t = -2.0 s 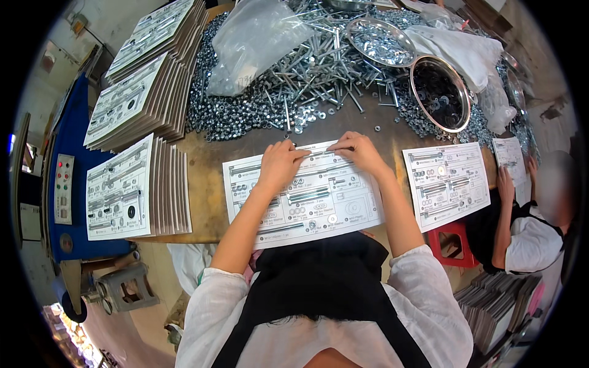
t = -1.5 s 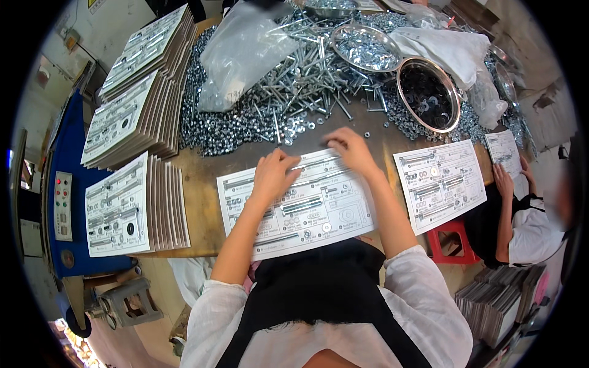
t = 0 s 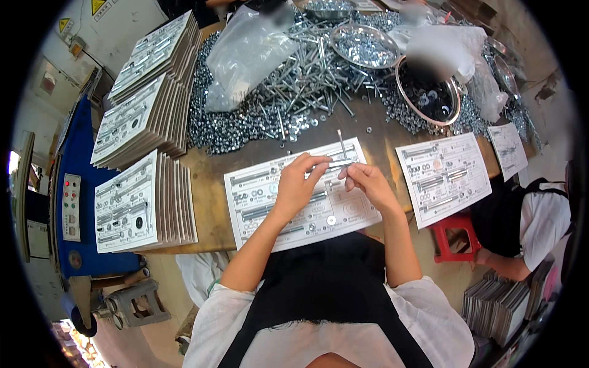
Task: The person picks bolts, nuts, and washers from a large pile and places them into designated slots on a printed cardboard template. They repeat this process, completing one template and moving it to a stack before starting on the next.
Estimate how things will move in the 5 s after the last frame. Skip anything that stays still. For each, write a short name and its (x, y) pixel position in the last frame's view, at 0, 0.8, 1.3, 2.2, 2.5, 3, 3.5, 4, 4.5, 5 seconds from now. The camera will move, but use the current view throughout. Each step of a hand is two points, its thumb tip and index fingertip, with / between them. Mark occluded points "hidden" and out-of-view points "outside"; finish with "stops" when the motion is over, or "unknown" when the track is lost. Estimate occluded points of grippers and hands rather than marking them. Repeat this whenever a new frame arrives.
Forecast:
large black washer: hidden hidden hidden (396, 120) (354, 165) (350, 209) hidden hidden hidden hidden
long steel bolt: (331, 165) (349, 191) stops
thin metal hex key: (342, 145) (364, 202) stops
left hand: (326, 167)/(328, 162) (344, 197)/(345, 189) (344, 184)/(346, 176) (332, 173)/(334, 168) (346, 168)/(344, 159) (240, 194)/(246, 191) (228, 152)/(227, 146) (227, 155)/(230, 151) stops
right hand: (348, 172)/(339, 180) (367, 211)/(372, 216) (437, 113)/(438, 111) (401, 116)/(399, 104) (356, 168)/(360, 159) (352, 205)/(356, 201) (268, 139)/(268, 134) (262, 146)/(264, 140) (298, 173)/(296, 168) (294, 149)/(296, 147)

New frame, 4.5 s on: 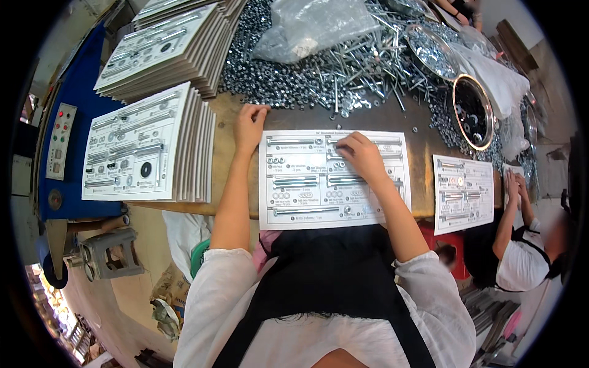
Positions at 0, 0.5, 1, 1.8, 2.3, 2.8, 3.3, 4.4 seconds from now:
left hand: (264, 109)/(268, 108) (264, 111)/(267, 109) (291, 108)/(287, 104) (327, 199)/(327, 192) (304, 146)/(303, 142) (300, 115)/(296, 110) (303, 122)/(299, 117) (276, 127)/(273, 125)
right hand: (340, 149)/(340, 143) (339, 124)/(342, 122) (327, 120)/(331, 114) (339, 198)/(339, 190) (341, 158)/(339, 154) (311, 114)/(312, 109) (314, 121)/(312, 116) (302, 125)/(303, 118)

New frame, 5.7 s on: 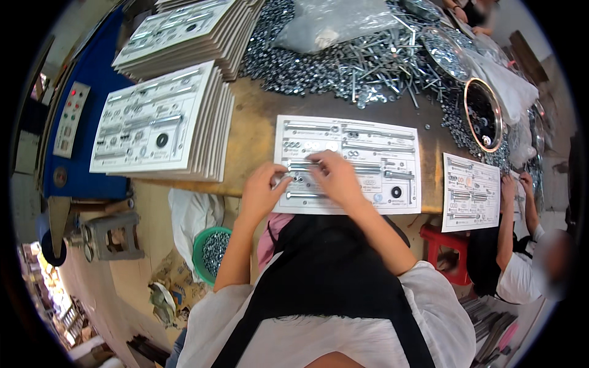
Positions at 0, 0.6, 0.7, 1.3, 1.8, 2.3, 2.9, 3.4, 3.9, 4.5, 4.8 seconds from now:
left hand: (289, 179)/(285, 171) (360, 117)/(358, 115) (357, 107)/(355, 103) (362, 110)/(358, 105) (355, 104)/(350, 102) (360, 99)/(359, 94) (354, 130)/(354, 125) (383, 170)/(393, 161) (397, 147)/(396, 136) (361, 101)/(356, 95) (355, 107)/(351, 101)
right hand: (317, 165)/(317, 157) (369, 106)/(367, 103) (366, 106)/(365, 104) (374, 112)/(373, 111) (399, 126)/(398, 122) (393, 239)/(392, 241) (402, 198)/(401, 188) (390, 161)/(388, 156) (424, 167)/(420, 162) (390, 121)/(388, 114) (368, 101)/(369, 97)

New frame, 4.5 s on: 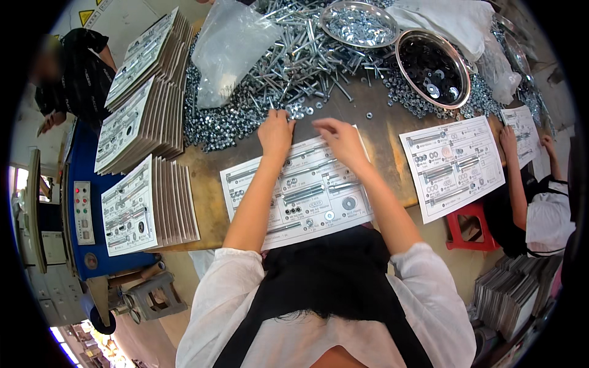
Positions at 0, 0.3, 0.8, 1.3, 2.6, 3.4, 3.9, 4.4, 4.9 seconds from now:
left hand: (292, 122)/(285, 118) (290, 130)/(283, 126) (288, 118)/(293, 127) (298, 155)/(295, 139) (294, 149)/(293, 147) (298, 125)/(291, 122) (295, 140)/(293, 130) (259, 158)/(256, 149) (252, 172)/(241, 162)
right hand: (320, 132)/(316, 125) (299, 118)/(299, 113) (300, 121)/(301, 114) (301, 144)/(305, 130) (318, 131)/(316, 125) (302, 119)/(304, 115) (300, 128)/(301, 117) (301, 110)/(304, 109) (260, 167)/(257, 149)

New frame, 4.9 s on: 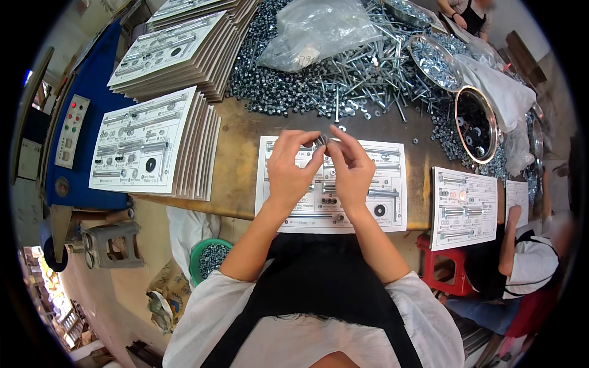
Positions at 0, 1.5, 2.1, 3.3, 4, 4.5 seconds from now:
printed cardboard template: (331, 187) (332, 183) (328, 168) (141, 141) (136, 142) (136, 142)
left hand: (320, 149)/(316, 134) (257, 218)/(257, 201) (234, 214)/(234, 188) (90, 172)/(95, 154) (94, 164)/(94, 155) (400, 197)/(405, 193)
right hand: (329, 147)/(332, 128) (411, 170)/(412, 170) (426, 141)/(421, 140) (193, 107)/(194, 105) (355, 130)/(348, 124) (479, 193)/(481, 184)

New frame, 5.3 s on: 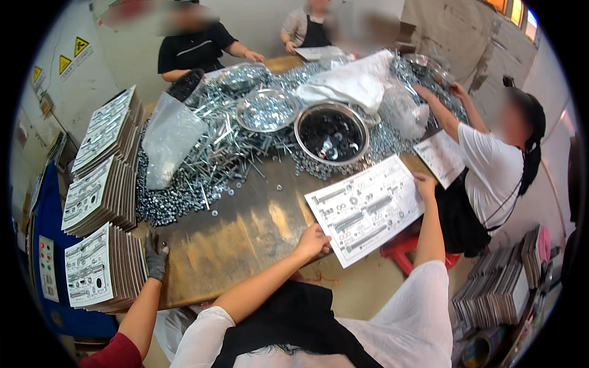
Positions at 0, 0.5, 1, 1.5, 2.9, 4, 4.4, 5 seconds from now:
printed cardboard template: (366, 209) (326, 223) (247, 245) (230, 259) stops
long steel bolt: hidden (203, 199) (203, 199) (203, 199) (193, 188) (224, 238) (231, 240) hidden
long steel bolt: hidden (257, 171) (257, 171) (257, 171) (270, 181) (255, 226) (255, 230) (259, 231)
left hand: (327, 237)/(327, 233) (270, 247)/(272, 239) (202, 269)/(203, 263) (182, 275)/(187, 276) (214, 198)/(205, 196) (227, 241)/(227, 236) (235, 243)/(240, 237) (235, 224)/(236, 220)
right hand: (412, 179)/(411, 173) (389, 190)/(387, 181) (329, 208)/(326, 198) (303, 227)/(300, 217) (286, 185)/(289, 184) (265, 227)/(262, 221) (266, 228)/(260, 224) (259, 209)/(253, 203)

